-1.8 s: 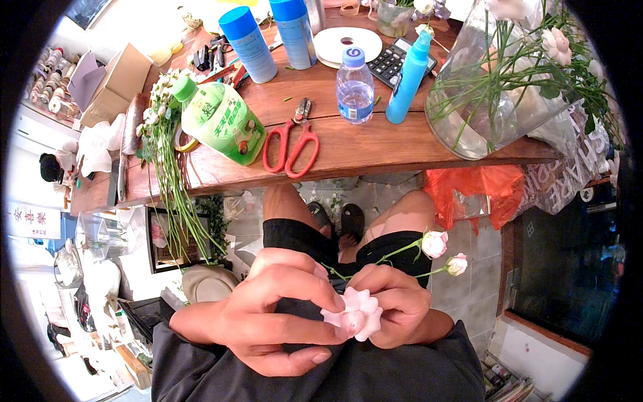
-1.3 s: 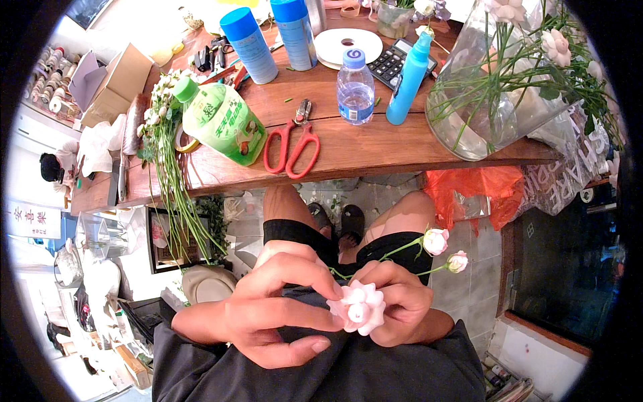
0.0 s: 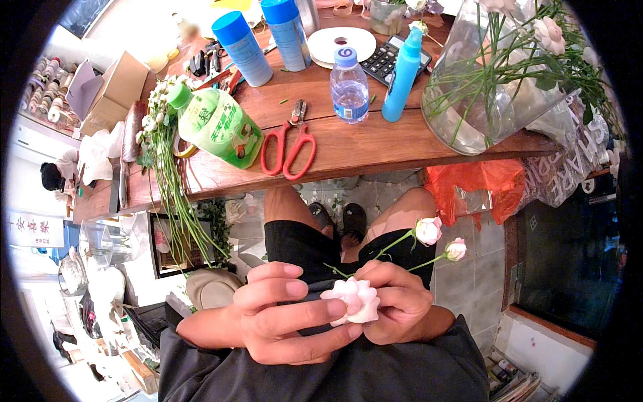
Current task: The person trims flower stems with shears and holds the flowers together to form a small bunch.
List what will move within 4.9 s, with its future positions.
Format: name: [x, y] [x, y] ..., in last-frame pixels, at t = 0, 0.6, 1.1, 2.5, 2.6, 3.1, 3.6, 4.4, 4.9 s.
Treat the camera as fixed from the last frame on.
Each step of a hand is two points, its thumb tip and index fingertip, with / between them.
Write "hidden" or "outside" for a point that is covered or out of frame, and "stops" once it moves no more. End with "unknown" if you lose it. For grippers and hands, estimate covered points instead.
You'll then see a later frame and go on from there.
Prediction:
pink spray rose stem with three blooms: [364, 293] [365, 297] [362, 309] [355, 318] [354, 320] [357, 326] [358, 325] [360, 332] [360, 333]
left hand: [346, 328]/[357, 335] [328, 336]/[342, 333] [328, 343]/[319, 324] [325, 327]/[327, 306] [326, 327]/[327, 306] [334, 324]/[333, 302] [330, 349]/[329, 320] [333, 334]/[341, 313] [339, 335]/[342, 315]
right hand: [347, 311]/[352, 295] [345, 311]/[349, 297] [344, 329]/[352, 315] [346, 333]/[339, 320] [345, 334]/[338, 323] [354, 338]/[345, 332] [355, 337]/[349, 328] [359, 342]/[348, 337] [354, 344]/[345, 336]

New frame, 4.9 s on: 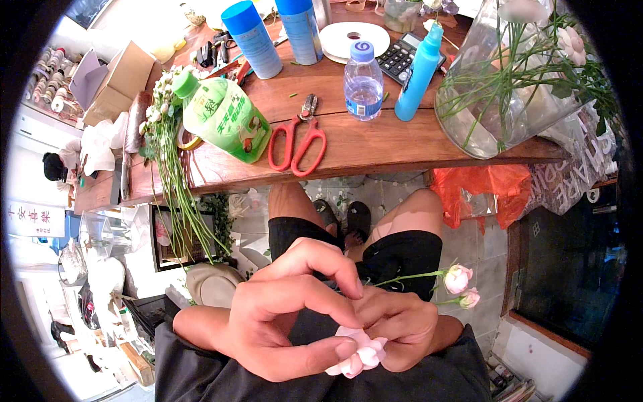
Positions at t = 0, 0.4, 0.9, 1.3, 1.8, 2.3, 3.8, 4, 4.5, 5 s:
pink spray rose stem with three blooms: [370, 341] [372, 332] [370, 335] [370, 332] [371, 335] [371, 334] [373, 329] [378, 331] [383, 292] [358, 262]
left hand: [349, 343]/[354, 323] [341, 345]/[348, 329] [344, 331]/[352, 321] [339, 351]/[349, 331] [340, 350]/[342, 336] [333, 350]/[339, 333] [327, 315]/[340, 286] [345, 313]/[362, 278] [355, 287]/[364, 267] [343, 260]/[348, 247]
right hand: [361, 351]/[353, 343] [367, 341]/[358, 335] [362, 349]/[351, 337] [365, 346]/[354, 334] [363, 348]/[356, 334] [366, 346]/[361, 332] [365, 344]/[363, 330] [370, 352]/[364, 339] [375, 383]/[360, 366] [383, 274]/[413, 247]

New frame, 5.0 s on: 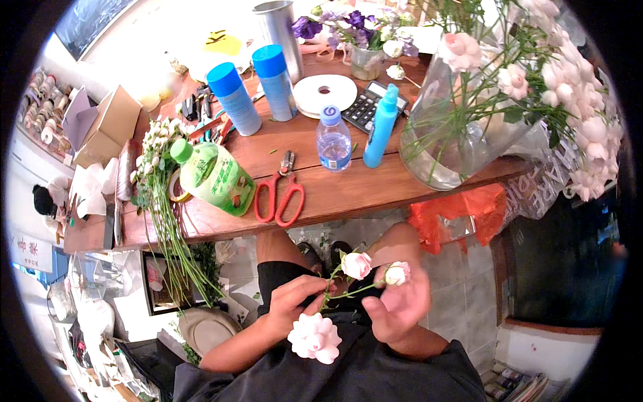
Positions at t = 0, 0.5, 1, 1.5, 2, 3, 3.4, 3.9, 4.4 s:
pink spray rose stem with three blooms: [340, 295] [355, 309] [367, 302] [373, 309] [370, 332] [346, 299] stops
left hand: [327, 295]/[329, 284] [336, 306]/[338, 297] [345, 300]/[337, 283] [339, 310]/[329, 300] [340, 335]/[346, 319] [326, 303]/[331, 305] [326, 296]/[330, 298] [328, 296]/[330, 294] [331, 306]/[322, 302]
right hand: [360, 302]/[381, 278] [348, 297]/[342, 283] [354, 295]/[342, 283] [354, 309]/[342, 308] [351, 330]/[341, 319] [334, 295]/[327, 288] [337, 291]/[332, 283] stops

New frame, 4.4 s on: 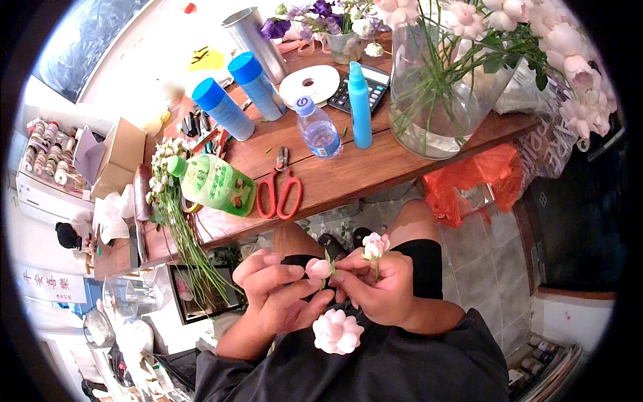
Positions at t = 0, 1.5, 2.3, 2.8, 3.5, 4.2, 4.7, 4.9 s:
left hand: [330, 290]/[317, 286] [333, 293]/[319, 258] [324, 287]/[322, 256] [329, 298]/[322, 279] [345, 281]/[328, 276] [342, 281]/[325, 274] stops
right hand: [335, 275]/[330, 270] [341, 284]/[334, 278] [350, 280]/[343, 276] [346, 278]/[342, 271] [343, 275]/[348, 267] [343, 270]/[344, 266] [347, 271]/[344, 269] [348, 273]/[345, 273]

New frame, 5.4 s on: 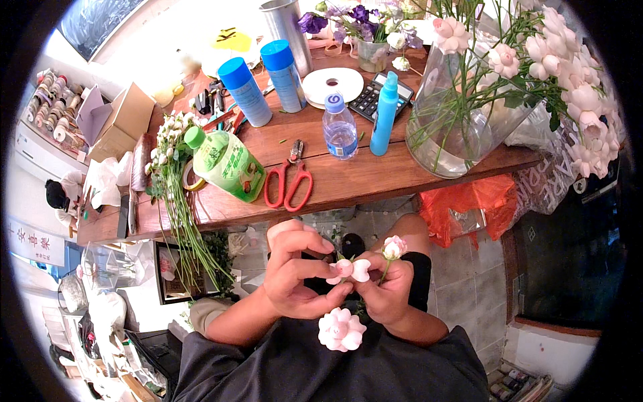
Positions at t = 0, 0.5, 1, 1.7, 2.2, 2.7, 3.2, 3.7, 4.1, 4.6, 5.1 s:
pink spray rose stem with three blooms: [356, 282] [357, 282] [357, 283] [355, 283] [359, 283] [359, 290] [356, 300] [354, 304] [356, 304] [351, 309] [356, 309]
left hand: [350, 279]/[335, 269] [349, 284]/[341, 273] [349, 288]/[352, 278] [341, 291]/[339, 284] [343, 294]/[347, 286] [341, 292]/[336, 258] [337, 291]/[344, 276] [335, 302]/[346, 283] [329, 291]/[337, 274] [333, 287]/[341, 272] [342, 283]/[343, 266]
right hand: [349, 272]/[349, 274] [347, 272]/[349, 271] [345, 275]/[350, 270] [350, 269]/[344, 266] [348, 275]/[347, 268] [344, 279]/[347, 276] [343, 293]/[347, 291] [342, 293]/[342, 285] [343, 298]/[341, 290] [342, 306]/[340, 292] [350, 306]/[344, 295]

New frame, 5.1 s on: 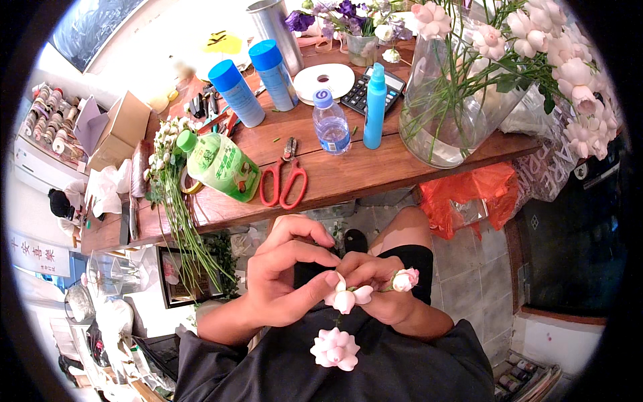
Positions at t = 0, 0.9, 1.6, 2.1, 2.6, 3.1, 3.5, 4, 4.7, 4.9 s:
left hand: [335, 278]/[335, 261] [340, 301]/[342, 272] [332, 300]/[334, 278] [336, 294]/[337, 274] [327, 289]/[336, 271] [337, 283]/[339, 267] [340, 282]/[341, 263] [339, 284]/[342, 265] [343, 309]/[344, 277] [344, 303]/[347, 279]
right hand: [346, 302]/[339, 290] [352, 292]/[342, 283] [345, 291]/[340, 287] [348, 289]/[341, 281] [351, 301]/[347, 287] [348, 304]/[345, 288] [351, 303]/[345, 291] [358, 304]/[347, 290] [359, 295]/[349, 285] [351, 300]/[344, 290]

